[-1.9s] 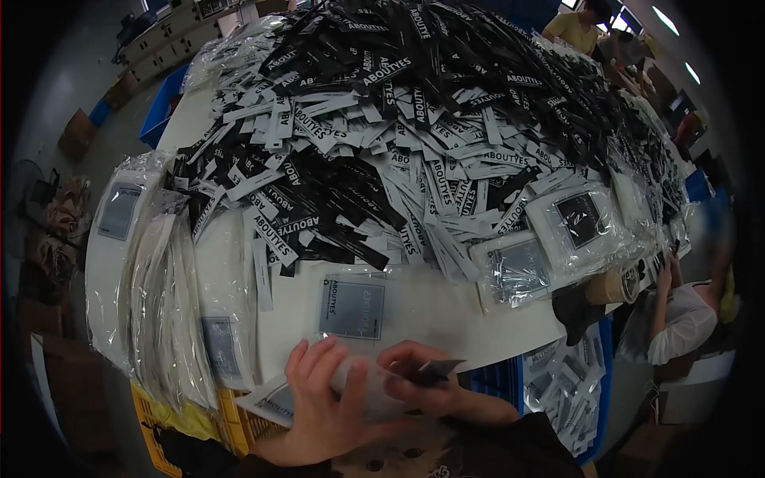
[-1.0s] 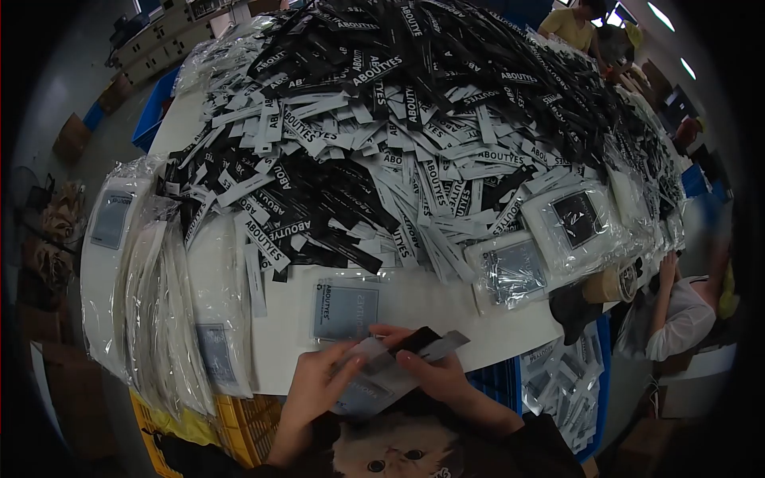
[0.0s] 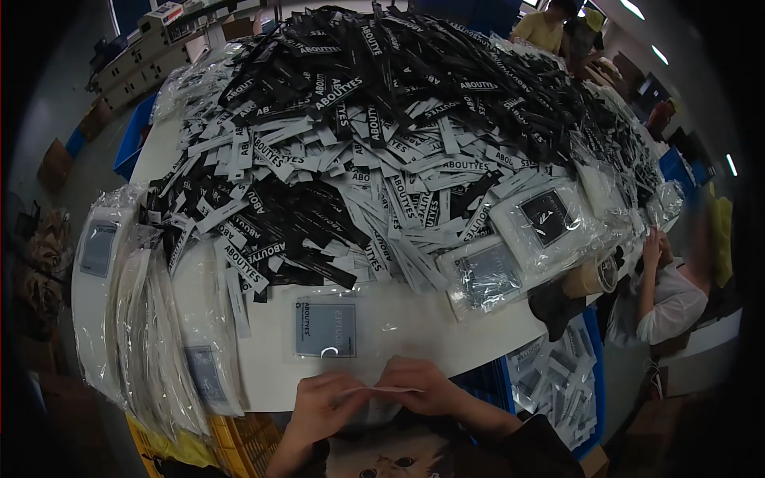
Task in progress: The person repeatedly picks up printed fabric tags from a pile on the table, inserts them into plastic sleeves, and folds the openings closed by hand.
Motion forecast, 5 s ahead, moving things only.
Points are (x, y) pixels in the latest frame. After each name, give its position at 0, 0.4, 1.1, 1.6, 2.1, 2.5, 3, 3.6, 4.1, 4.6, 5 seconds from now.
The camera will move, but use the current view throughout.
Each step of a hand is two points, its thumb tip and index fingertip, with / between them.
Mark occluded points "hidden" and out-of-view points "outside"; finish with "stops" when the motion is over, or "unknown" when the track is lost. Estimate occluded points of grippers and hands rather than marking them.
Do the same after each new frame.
frosted plastic sleeve with grey label: (380, 400) (495, 373) hidden hidden hidden hidden hidden hidden hidden hidden hidden
frosted plastic sleeve with grey label: (356, 329) (356, 329) (356, 329) (335, 324) (346, 325) (327, 341) (339, 347) (306, 348) (305, 327) (341, 358) (338, 362)
black and white fabric tag pair: (380, 400) (495, 373) hidden hidden hidden hidden hidden hidden hidden hidden hidden
black and white fabric tag pair: hidden hidden (401, 247) (373, 204) (496, 336) (437, 330) (380, 321) (346, 362) (369, 324) (406, 308) (412, 314)
left hand: (369, 394)/(364, 384) (382, 381)/(377, 356) (379, 360)/(369, 334) (351, 348)/(347, 329) (372, 295)/(371, 277) (347, 337)/(345, 320) (305, 370)/(303, 358) (351, 367)/(343, 354) (341, 353)/(318, 329) (386, 365)/(342, 304) (386, 377)/(348, 309)
right hand: (383, 393)/(377, 387) (491, 376)/(485, 363) (402, 244)/(408, 235) (380, 214)/(392, 210) (508, 293)/(490, 291) (425, 316)/(418, 324) (366, 350)/(372, 350) (338, 375)/(333, 344) (354, 338)/(346, 315) (398, 310)/(390, 294) (420, 306)/(403, 302)

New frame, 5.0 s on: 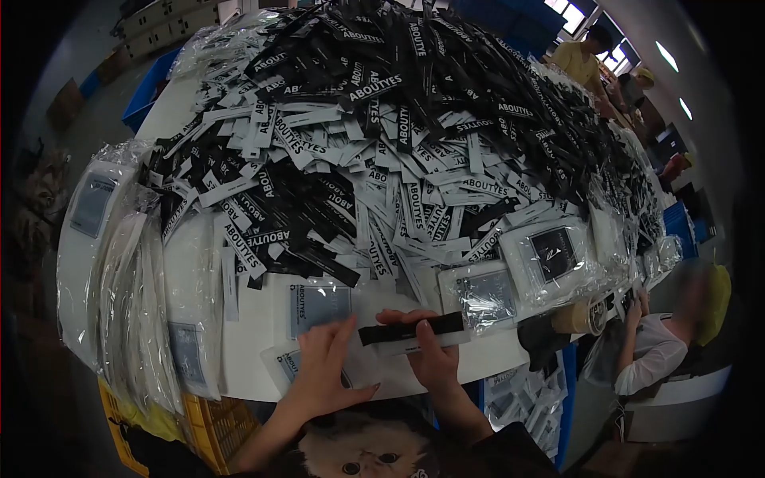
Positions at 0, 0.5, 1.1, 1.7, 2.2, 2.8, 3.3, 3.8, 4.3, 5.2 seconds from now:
frosted plastic sleeve with grey label: (329, 364) (342, 365) (341, 392) (416, 373) hidden hidden hidden hidden hidden hidden
frosted plastic sleeve with grey label: (349, 311) (349, 311) (349, 311) (349, 311) (349, 311) (333, 322) (330, 320) (325, 323) (351, 339) (315, 365)
black and white fabric tag pair: (412, 331) (379, 346) (348, 389) (416, 377) hidden hidden hidden hidden hidden hidden
black and white fabric tag pair: hidden hidden hidden hidden hidden (302, 254) (465, 320) (468, 362) (390, 345) (395, 376)
left hand: (374, 386)/(348, 315) (361, 375)/(338, 330) (345, 388)/(342, 377) (371, 376)/(371, 361) (367, 362)/(360, 337) (352, 354)/(353, 339) (353, 354)/(349, 339) (321, 351)/(320, 339) (361, 381)/(365, 354) (356, 413)/(350, 374)
right hand: (423, 324)/(406, 317) (374, 347)/(364, 333) (362, 380)/(354, 374) (449, 360)/(447, 349) (409, 279)/(412, 255) (310, 270)/(317, 250) (454, 307)/(461, 308) (463, 346)/(459, 350) (377, 351)/(380, 352) (367, 382)/(358, 360)

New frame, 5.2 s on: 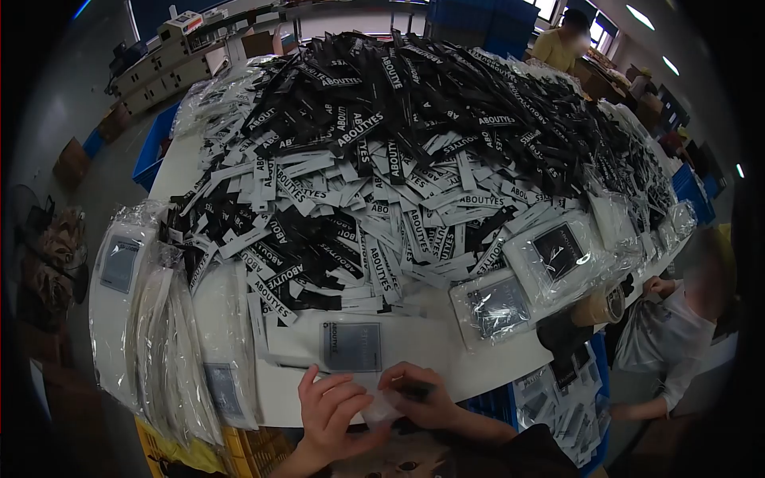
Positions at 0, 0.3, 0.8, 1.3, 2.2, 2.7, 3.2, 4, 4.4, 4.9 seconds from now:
frosted plastic sleeve with grey label: (335, 385) (356, 388) (359, 386) (370, 409) (388, 406) (508, 406) hidden hidden hidden hidden
frosted plastic sleeve with grey label: (380, 347) (380, 347) (380, 347) (380, 347) (380, 347) (380, 347) (380, 347) (380, 347) (361, 352) (360, 349)
black and white fabric tag pair: (412, 390) (469, 349) (382, 374) (374, 420) (379, 415) (488, 413) hidden hidden hidden hidden
black and white fabric tag pair: hidden hidden hidden hidden hidden hidden hidden (386, 279) (333, 250) (401, 249)
left hand: (380, 427)/(367, 390) (399, 405)/(362, 349) (399, 409)/(367, 349) (382, 412)/(368, 373) (381, 405)/(378, 398) (445, 412)/(450, 403) (384, 375)/(387, 367) (384, 380)/(377, 359) (383, 378)/(380, 357) (375, 373)/(374, 355)
right hand: (387, 398)/(377, 378) (467, 344)/(442, 341) (401, 373)/(392, 360) (410, 412)/(414, 407) (393, 403)/(390, 396) (505, 408)/(501, 402) (510, 403)/(514, 398) (394, 252)/(391, 246) (328, 266)/(334, 247) (399, 257)/(409, 249)

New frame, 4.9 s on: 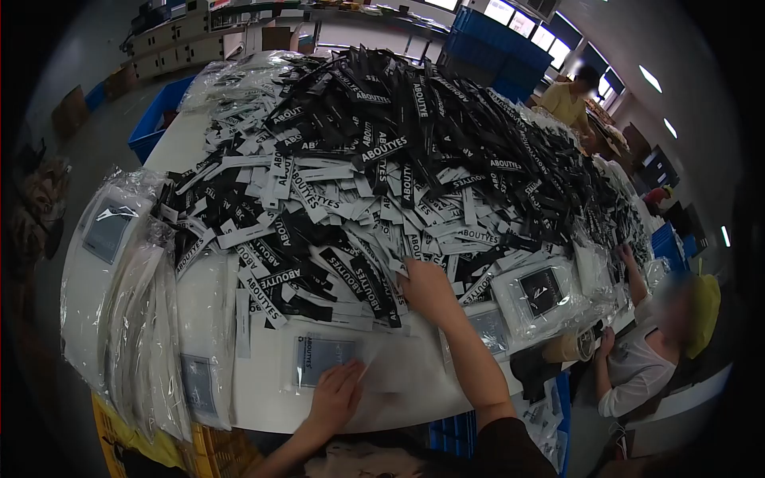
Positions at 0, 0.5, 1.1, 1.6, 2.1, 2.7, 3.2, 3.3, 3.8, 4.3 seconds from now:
frosted plastic sleeve with grey label: (341, 361) (330, 356) (352, 370) (308, 367) (338, 410) (344, 400) (345, 410) (352, 423) (348, 425) (343, 409)
black and white fabric tag pair: (400, 270) (452, 382) (408, 380) (363, 407) (428, 412) (419, 376) (360, 406) (360, 422) (354, 427) (351, 419)
left hand: (359, 386)/(362, 368) (341, 382)/(340, 374) (377, 412)/(383, 387) (352, 401)/(351, 388) (390, 440)/(377, 412) (394, 418)/(363, 359) (345, 393)/(343, 390) (351, 404)/(351, 400) (352, 400)/(348, 399) (333, 390)/(327, 394)
right hand: (397, 277)/(407, 271) (454, 365)/(451, 373) (390, 386)/(392, 385) (364, 406)/(355, 383) (391, 418)/(391, 407) (398, 379)/(388, 374) (392, 399)/(378, 389) (398, 419)/(381, 413) (384, 416)/(379, 416) (377, 402)/(371, 400)

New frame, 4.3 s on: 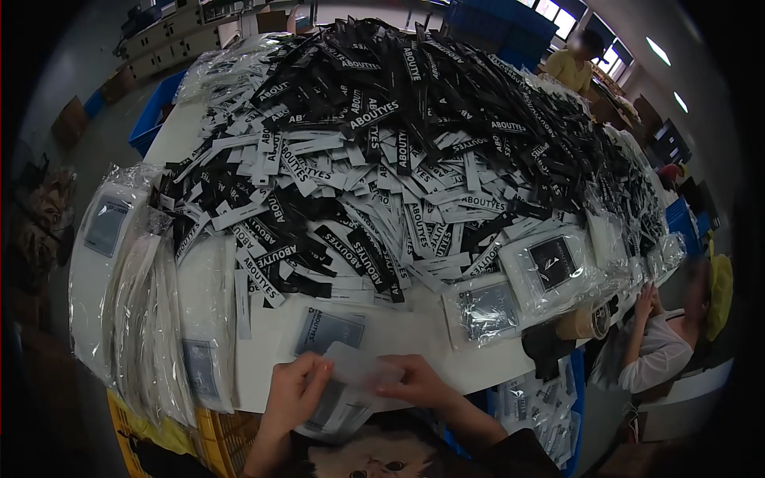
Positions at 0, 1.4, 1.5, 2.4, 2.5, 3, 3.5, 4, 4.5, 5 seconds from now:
frosted plastic sleeve with grey label: (361, 336) (361, 336) (361, 336) (358, 347) (362, 355) (335, 358) (345, 357) (351, 377) (368, 397) (349, 407)
black and white fabric tag pair: hidden (399, 222) (391, 211) (460, 371) (426, 363) (377, 379) (402, 381) (455, 353) (398, 372) (355, 404)
left hand: (329, 370)/(323, 374) (368, 372)/(364, 349) (366, 369)/(365, 349) (371, 374)/(376, 349) (389, 382)/(398, 356) (343, 377)/(343, 365) (354, 389)/(339, 367) (392, 397)/(366, 343) (373, 383)/(347, 337) (349, 387)/(350, 380)
right hand: (373, 383)/(367, 381) (385, 227)/(394, 212) (389, 221)/(399, 203) (438, 358)/(432, 369) (405, 356)/(406, 366) (356, 390)/(352, 362) (376, 383)/(376, 360) (448, 354)/(448, 335) (395, 367)/(383, 347) (380, 401)/(372, 399)

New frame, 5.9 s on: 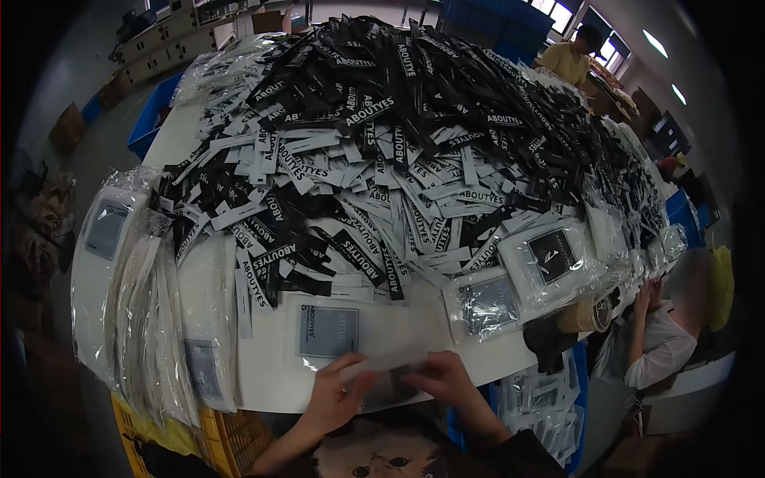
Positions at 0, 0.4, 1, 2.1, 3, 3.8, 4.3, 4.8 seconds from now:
frosted plastic sleeve with grey label: (359, 332) (359, 332) (359, 332) (331, 328) (354, 347) (314, 366) (338, 379) (346, 379)
black and white fabric tag pair: hidden hidden (401, 250) (459, 353) (408, 341) (370, 390) (420, 395) (470, 353)
left hand: (374, 376)/(375, 364) (380, 370)/(376, 343) (376, 368)/(368, 346) (340, 355)/(340, 348) (380, 381)/(382, 352) (354, 379)/(350, 365) (388, 430)/(385, 398) (394, 393)/(372, 333)
right hand: (405, 379)/(402, 374) (497, 379)/(497, 357) (402, 261)/(404, 250) (470, 339)/(475, 332) (391, 347)/(396, 351) (362, 379)/(356, 349) (383, 395)/(386, 383) (475, 344)/(470, 316)

